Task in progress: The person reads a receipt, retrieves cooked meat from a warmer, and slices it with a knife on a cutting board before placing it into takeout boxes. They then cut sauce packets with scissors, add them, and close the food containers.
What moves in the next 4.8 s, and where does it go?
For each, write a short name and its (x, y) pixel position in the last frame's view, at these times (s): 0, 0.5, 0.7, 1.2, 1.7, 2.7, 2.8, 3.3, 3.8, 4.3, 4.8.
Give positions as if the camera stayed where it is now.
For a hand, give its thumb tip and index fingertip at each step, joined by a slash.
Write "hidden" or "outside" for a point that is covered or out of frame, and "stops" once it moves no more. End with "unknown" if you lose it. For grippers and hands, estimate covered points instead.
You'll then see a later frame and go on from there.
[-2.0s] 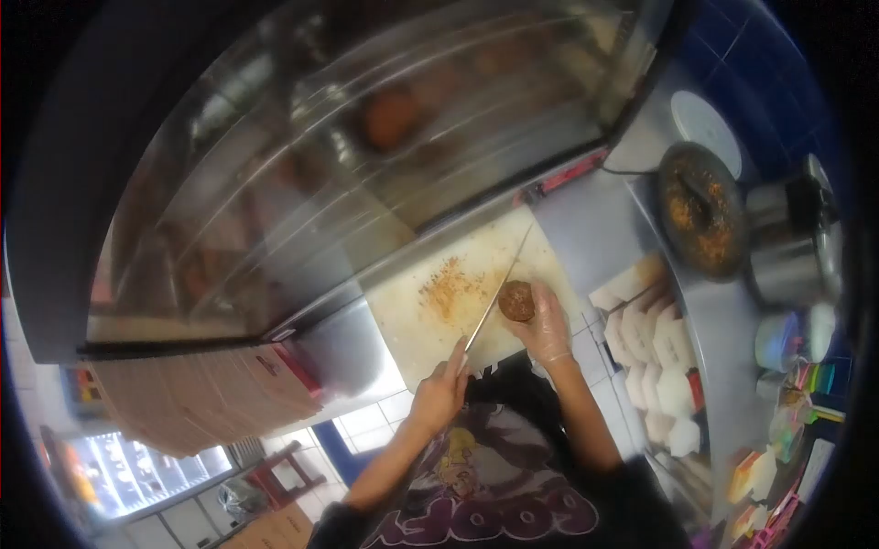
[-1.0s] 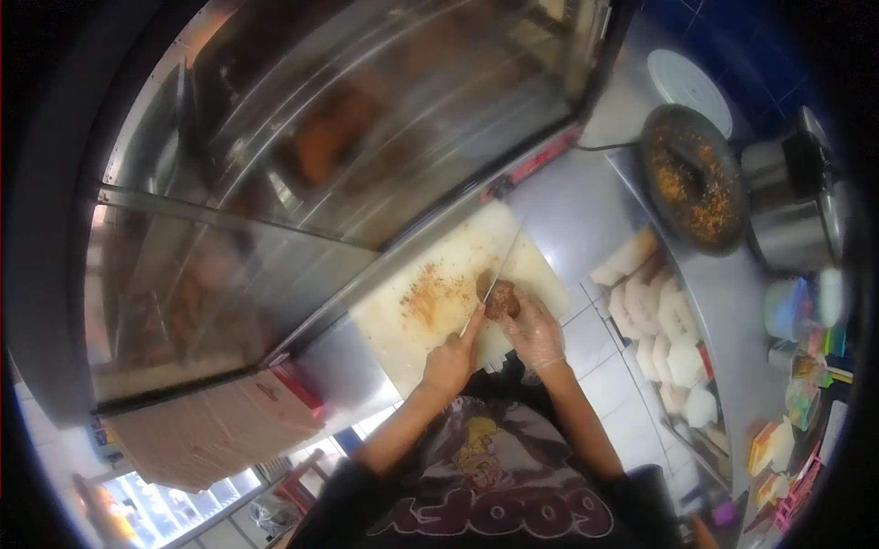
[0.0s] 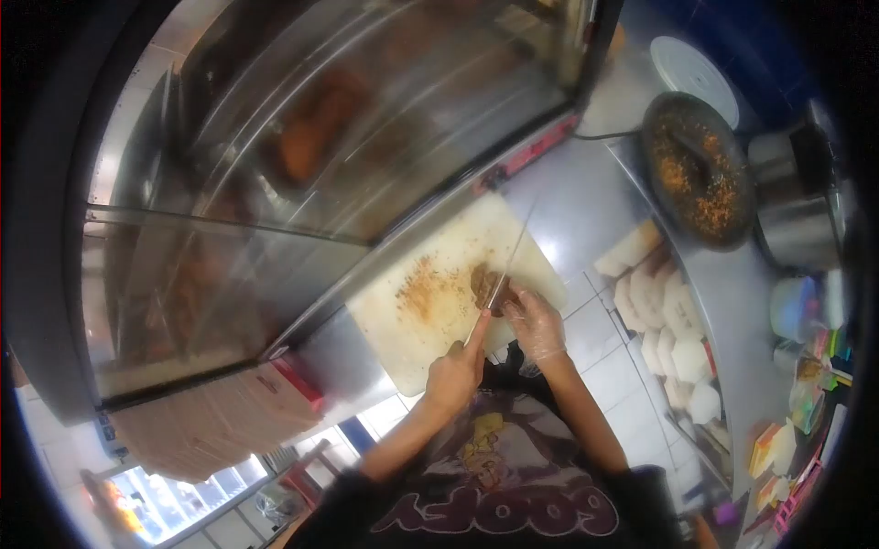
large kitchen knife with white handle: (500, 280) (491, 304) (495, 285) (493, 308) (501, 298) (411, 333) (412, 333) (423, 338) (421, 343) (441, 352) (483, 354)
piece of cooked brown meat: (490, 290) (491, 290) (488, 287) (492, 288) (491, 287) (490, 292) (490, 292) (490, 292) (490, 292) (477, 304) (475, 299)
thin strip of meat trimming: hidden hidden hidden hidden hidden (475, 257) (442, 249) stops
thin strip of meat trimming: hidden hidden hidden hidden hidden hidden hidden hidden (500, 266) (452, 229) (452, 229)
left hand: (479, 350)/(482, 310) (472, 362)/(476, 324) (485, 330)/(488, 293) (469, 390)/(467, 347) (489, 344)/(491, 306) (412, 411)/(395, 382) (413, 411)/(396, 381) (423, 411)/(408, 381) (420, 412)/(406, 382) (444, 418)/(427, 391) (488, 408)/(470, 377)
right hand: (509, 306)/(515, 287) (510, 305)/(513, 285) (509, 304)/(516, 285) (511, 303)/(526, 277) (509, 306)/(520, 281) (474, 263)/(481, 259) (479, 261)/(488, 254) (487, 278)/(502, 276) (480, 286)/(484, 276) (470, 322)/(450, 299) (451, 305)/(455, 290)

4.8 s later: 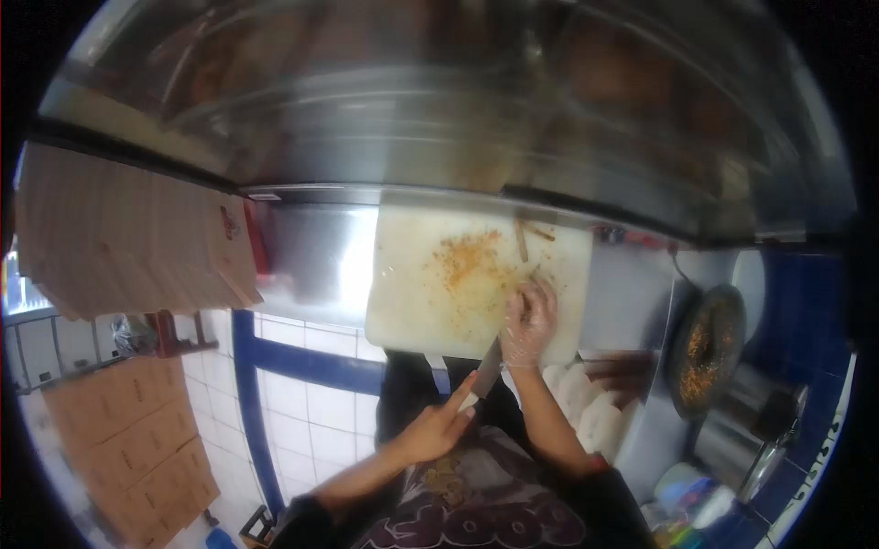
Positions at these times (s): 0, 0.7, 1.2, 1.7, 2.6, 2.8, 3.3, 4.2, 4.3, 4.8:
large kitchen knife with white handle: (493, 362) (498, 316) hidden hidden (497, 260) (497, 260) (497, 260) (482, 305) (476, 319) (548, 298)
piece of cooked brown meat: (526, 310) (538, 321) (524, 529) outside outside stops
thin strip of meat trimming: (538, 232) (538, 232) (538, 232) (538, 232) (538, 232) (538, 232) (538, 232) (538, 232) (544, 225) (654, 525)
left hand: (469, 417)/(467, 375) (426, 386)/(450, 345) (518, 380)/(535, 363) outside outside (552, 505)/(548, 501) (468, 319)/(459, 319) (393, 342)/(393, 320) (376, 349)/(373, 328) (407, 286)/(410, 264)
right hand: (506, 300)/(520, 290) (597, 357)/(587, 340) outside outside outside (579, 531)/(559, 507) (602, 401)/(571, 369) (570, 260)/(570, 250) (555, 237)/(556, 226) (684, 508)/(700, 498)

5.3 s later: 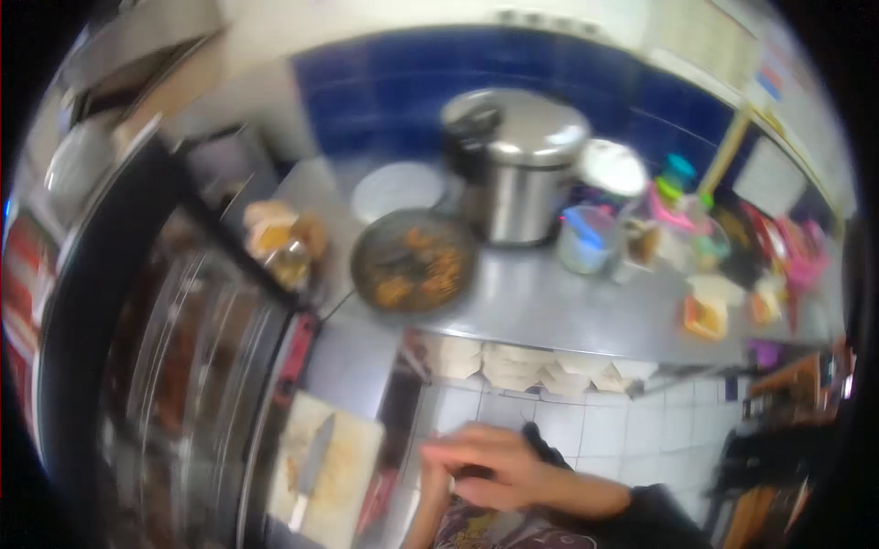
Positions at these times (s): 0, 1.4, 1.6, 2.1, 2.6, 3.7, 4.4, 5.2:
takeout box of yellow rice: (705, 317) (708, 312) (715, 305) (749, 299) stops
left hand: (438, 452)/(440, 436) (714, 308)/(703, 310) (721, 298)/(709, 301) (770, 327)/(761, 330) (792, 327)/(789, 334) (792, 327)/(790, 330) (793, 329)/(790, 327) (766, 365)/(758, 366)
right hand: (455, 500)/(430, 450) (712, 484)/(697, 491) (736, 454)/(723, 462) (798, 340)/(795, 344) (796, 326)/(796, 331) (794, 329)/(791, 331) (774, 382)/(772, 384) (812, 385)/(807, 390)

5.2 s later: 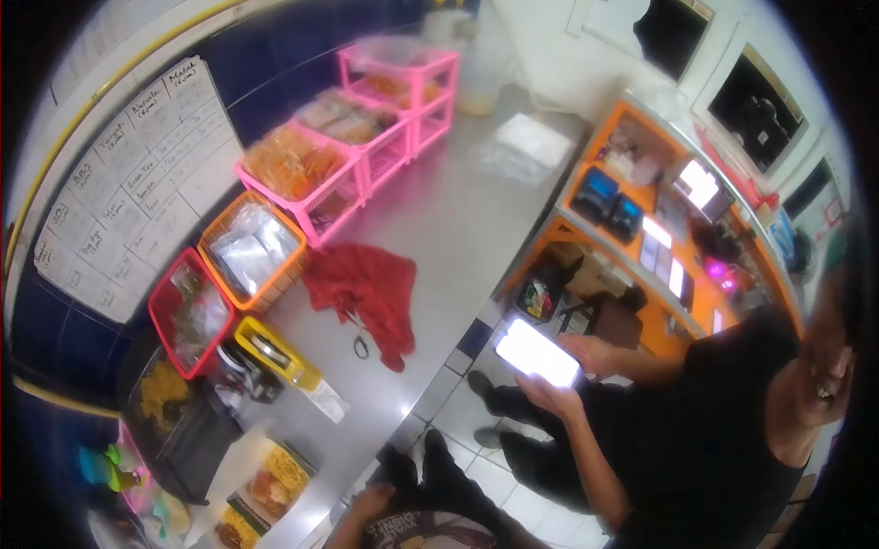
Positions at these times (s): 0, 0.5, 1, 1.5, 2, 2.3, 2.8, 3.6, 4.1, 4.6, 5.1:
takeout box of noodles: (275, 484) (275, 484) (275, 484) (275, 484) (275, 484) (275, 484) (275, 484) (286, 476) (286, 477) (300, 471) (292, 475)
small clear sauce packet: hidden hidden hidden hidden hidden hidden hidden (197, 545) (234, 499) (275, 483) hidden
left hand: (396, 488)/(391, 483) (389, 497)/(386, 504) (325, 538)/(332, 533) (292, 545)/(293, 530) outside/(312, 536) outside/(322, 544) (300, 516)/(312, 508) (201, 541)/(191, 539) (240, 503)/(229, 494) (257, 493)/(260, 486) (261, 500)/(247, 486)
right hand: (567, 416)/(564, 408) (580, 351)/(544, 347) (536, 428)/(532, 418) (426, 342)/(434, 348) (422, 197)/(425, 197) (365, 131)/(379, 128) (381, 139)/(389, 128) (299, 457)/(297, 442) (299, 447)/(306, 442) (312, 450)/(319, 443) (312, 475)/(285, 454)

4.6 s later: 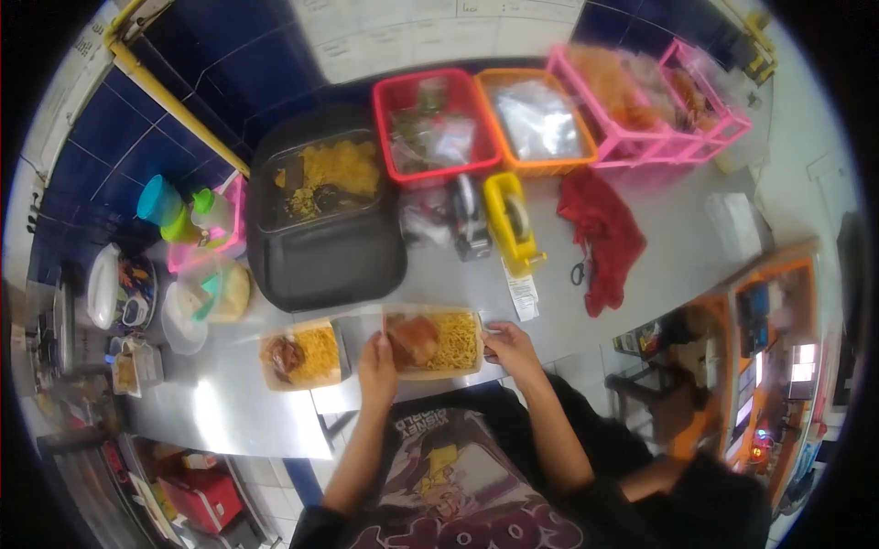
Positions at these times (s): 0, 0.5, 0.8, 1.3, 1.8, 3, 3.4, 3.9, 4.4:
left hand: (382, 340)/(380, 333) (388, 353)/(388, 329) (408, 357)/(389, 332) (383, 363)/(388, 345) (395, 353)/(399, 351) (526, 263)/(508, 261) (535, 264)/(538, 268) (468, 352)/(473, 362) (432, 370)/(421, 372)
right hand: (483, 334)/(485, 329) (483, 360)/(475, 325) (482, 363)/(476, 329) (498, 362)/(482, 338) (483, 335)/(484, 320) (461, 368)/(450, 328) (462, 369)/(448, 341) (468, 371)/(451, 338) (457, 379)/(445, 344)

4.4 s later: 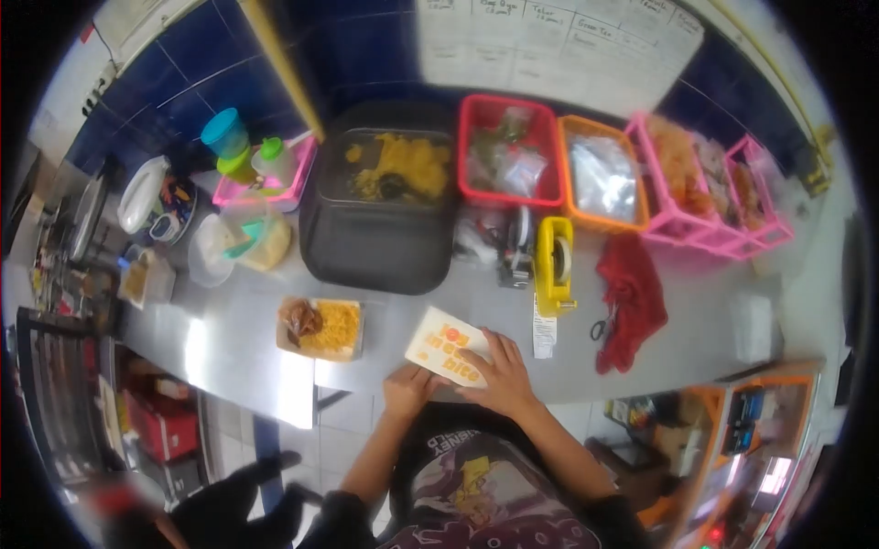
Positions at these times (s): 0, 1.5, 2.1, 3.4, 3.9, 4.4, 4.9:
takeout box of noodles: (452, 349) (477, 339) (477, 339) (477, 339) (460, 344) (469, 345) (469, 345)
red pen: hidden (520, 375) (521, 369) (520, 334) (540, 319) stops
left hand: (442, 375)/(430, 373) (549, 347)/(542, 349) (551, 343)/(546, 343) (542, 322)/(542, 309) (454, 345)/(437, 339) (258, 308)/(232, 284) (286, 331)/(280, 312)
right hand: (464, 389)/(465, 353) (560, 350)/(560, 337) (559, 349)/(559, 321) (560, 348)/(565, 318) (557, 358)/(563, 342) (382, 344)/(382, 302) (350, 368)/(350, 328)

